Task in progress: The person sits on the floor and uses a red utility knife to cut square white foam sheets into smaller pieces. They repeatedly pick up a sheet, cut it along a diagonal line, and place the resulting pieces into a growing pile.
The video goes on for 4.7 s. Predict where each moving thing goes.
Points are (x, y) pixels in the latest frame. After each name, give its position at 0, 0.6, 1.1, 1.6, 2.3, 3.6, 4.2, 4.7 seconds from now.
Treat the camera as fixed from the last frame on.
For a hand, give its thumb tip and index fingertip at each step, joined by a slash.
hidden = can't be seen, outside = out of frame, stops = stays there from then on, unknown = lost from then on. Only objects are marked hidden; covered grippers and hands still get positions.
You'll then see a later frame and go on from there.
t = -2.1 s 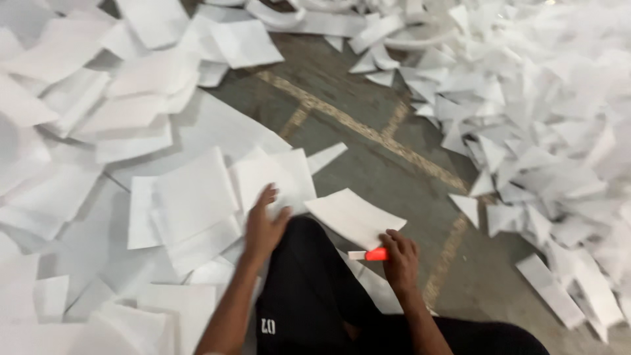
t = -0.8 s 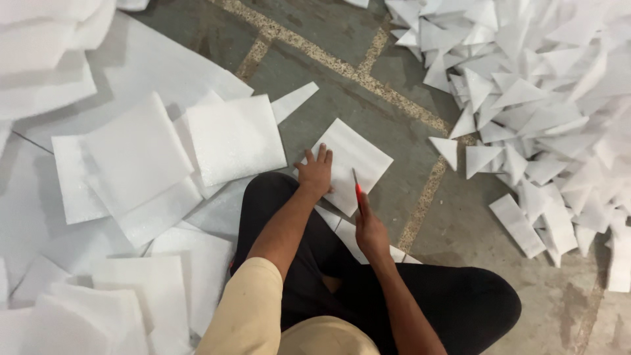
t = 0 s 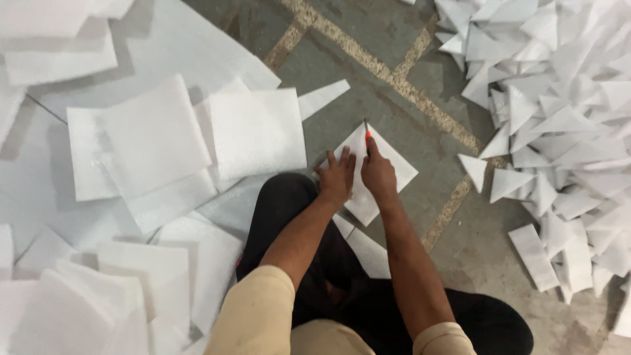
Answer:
red utility knife: (369, 138) (372, 246) (374, 185) (369, 130) (377, 233) (370, 235) (373, 150) (369, 216)
left hand: (351, 195)/(352, 152) (352, 196)/(354, 154) (346, 191)/(352, 144) (352, 190)/(355, 146) (355, 187)/(352, 152) (352, 179)/(349, 170) (356, 191)/(359, 153) (357, 191)/(359, 154)
right hand: (366, 157)/(371, 134) (373, 271)/(376, 244) (371, 206)/(378, 183) (368, 149)/(371, 127) (377, 257)/(383, 232) (369, 258)/(375, 232) (371, 171)/(377, 150) (369, 230)/(372, 210)

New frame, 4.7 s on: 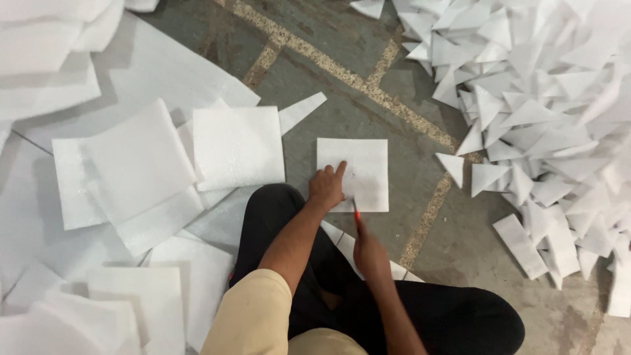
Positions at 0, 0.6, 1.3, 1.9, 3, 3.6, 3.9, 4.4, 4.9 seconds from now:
red utility knife: (358, 219) (414, 199) (398, 185) (397, 228) (421, 244) (443, 233) (433, 233) (424, 228) (426, 224)
white foam square: (352, 175) (379, 180) (388, 183) (370, 221) (381, 245) hidden hidden hidden hidden
white foam square: (239, 147) (239, 147) (239, 147) (239, 147) (239, 147) (239, 147) (239, 147) (255, 139) (309, 84)
left hand: (345, 197)/(344, 160) (356, 173)/(348, 152) (390, 188)/(383, 170) (362, 201)/(362, 190) (371, 243)/(367, 213) (562, 151)/(571, 87) (389, 137)/(387, 93) (266, 183)/(254, 144) (296, 124)/(290, 106)
right hand: (359, 233)/(361, 213) (403, 210)/(405, 206) (387, 196)/(382, 187) (379, 236)/(384, 234) (411, 252)/(416, 245) (436, 233)/(427, 229) (425, 233)/(419, 231) (413, 232)/(414, 231) (414, 233)/(419, 226)

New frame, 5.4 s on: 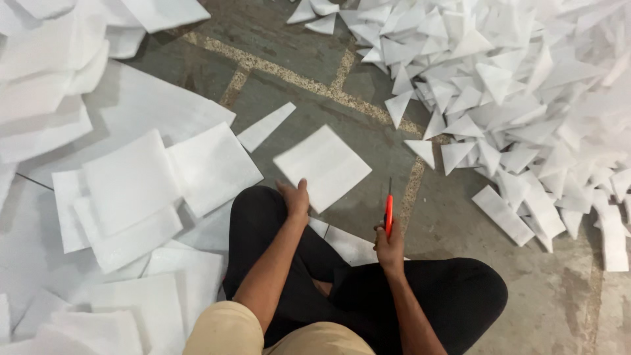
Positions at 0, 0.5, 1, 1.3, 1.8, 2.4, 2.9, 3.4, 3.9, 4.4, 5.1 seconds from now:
red utility knife: (388, 214) (350, 219) (318, 153) (313, 145) (330, 235) (323, 189) (314, 148) (332, 247) (322, 174) (320, 175) (330, 209)
left hand: (303, 178)/(283, 174) (303, 199)/(307, 164) (306, 185)/(308, 164) (307, 181)/(308, 165) (306, 199)/(306, 164) (306, 198)/(302, 164) (304, 189)/(303, 164) (310, 200)/(305, 166) (312, 204)/(304, 169) (310, 201)/(305, 168) (311, 194)/(310, 169)
right hand: (381, 228)/(384, 218) (348, 236)/(356, 212) (320, 173)/(320, 152) (315, 163)/(315, 142) (334, 258)/(333, 233) (325, 207)/(327, 186) (316, 164)/(316, 146) (337, 268)/(337, 244) (323, 194)/(325, 174) (323, 191)/(323, 174) (332, 229)/(336, 206)

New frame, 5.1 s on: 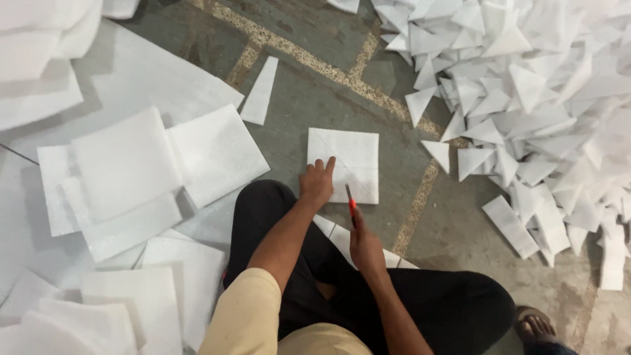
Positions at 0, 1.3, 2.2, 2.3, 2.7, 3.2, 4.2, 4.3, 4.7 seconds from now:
red utility knife: (352, 208) (355, 251) (407, 193) (403, 194) (390, 199) (382, 233) (441, 228) (413, 231) (448, 224)
white foam square: (343, 166) (345, 177) (375, 197) (374, 198) (366, 195) (352, 198) (346, 216) (373, 242) (391, 240)
left hand: (330, 188)/(331, 162) (335, 199)/(334, 162) (360, 184)/(351, 163) (371, 190)/(358, 169) (361, 193)/(358, 178) (342, 193)/(337, 182) (351, 221)/(341, 196) (362, 243)/(360, 209) (425, 241)/(423, 201)
right hand: (352, 230)/(359, 206) (357, 272)/(362, 249) (393, 201)/(392, 194) (387, 203)/(385, 195) (377, 207)/(375, 205) (366, 241)/(375, 231) (422, 237)/(432, 230) (402, 242)/(417, 226) (439, 229)/(433, 226)

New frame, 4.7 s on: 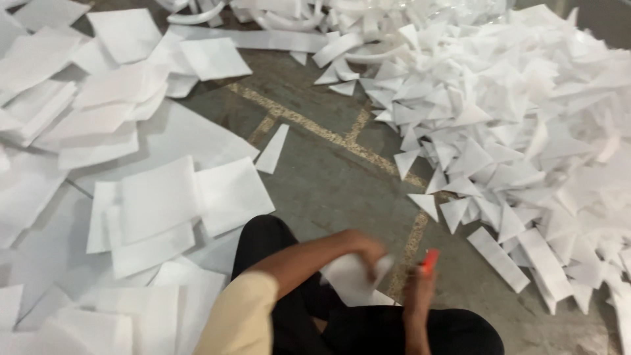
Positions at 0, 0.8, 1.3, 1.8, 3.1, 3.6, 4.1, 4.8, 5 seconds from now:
red utility knife: (429, 262) (419, 256) (408, 254) (433, 265) (352, 235) (333, 181) (336, 232) (339, 226) (336, 192)
white foam square: (159, 199) (157, 192) (307, 177) (369, 258) (331, 204) stops
left hand: (402, 269)/(401, 235) (217, 213)/(186, 179) (325, 227)/(329, 197) (357, 228)/(344, 206) (319, 230)/(324, 198) (321, 225)/(322, 199) (322, 231)/(323, 196) stops
right hand: (421, 266)/(416, 266) (406, 262)/(407, 257) (396, 258)/(390, 256) (412, 264)/(416, 258) (350, 255)/(359, 232) (335, 200)/(337, 181) (340, 251)/(340, 232) (341, 246)/(345, 227) (337, 210)/(340, 192)

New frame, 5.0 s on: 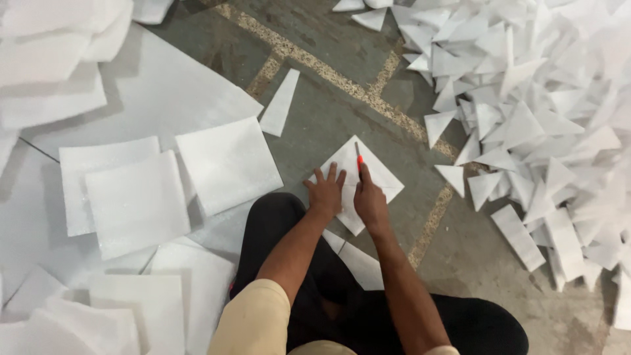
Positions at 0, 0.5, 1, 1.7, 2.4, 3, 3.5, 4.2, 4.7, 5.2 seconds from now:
red utility knife: (360, 163) (360, 182) (365, 238) (355, 170) (360, 229) (356, 159) (365, 239) (421, 220) (396, 211) (387, 258)
white foam square: (356, 185) (355, 183) (356, 179) (353, 184) (351, 171) (353, 178) (356, 178) (376, 212) (365, 206) (362, 211)
left hand: (341, 210)/(343, 170) (341, 210)/(343, 170) (347, 206)/(340, 176) (343, 211)/(340, 172) (341, 198)/(339, 171) (337, 190)/(343, 165) (343, 199)/(347, 167) (362, 205)/(345, 184) (366, 203)/(363, 193) (357, 208)/(353, 196)
right hand: (359, 184)/(365, 163) (362, 198)/(363, 179) (366, 264)/(371, 238) (356, 190)/(359, 170) (361, 255)/(367, 231) (356, 179)/(359, 159) (366, 259)/(369, 236) (389, 199)/(394, 194) (376, 213)/(376, 209) (374, 264)/(385, 255)

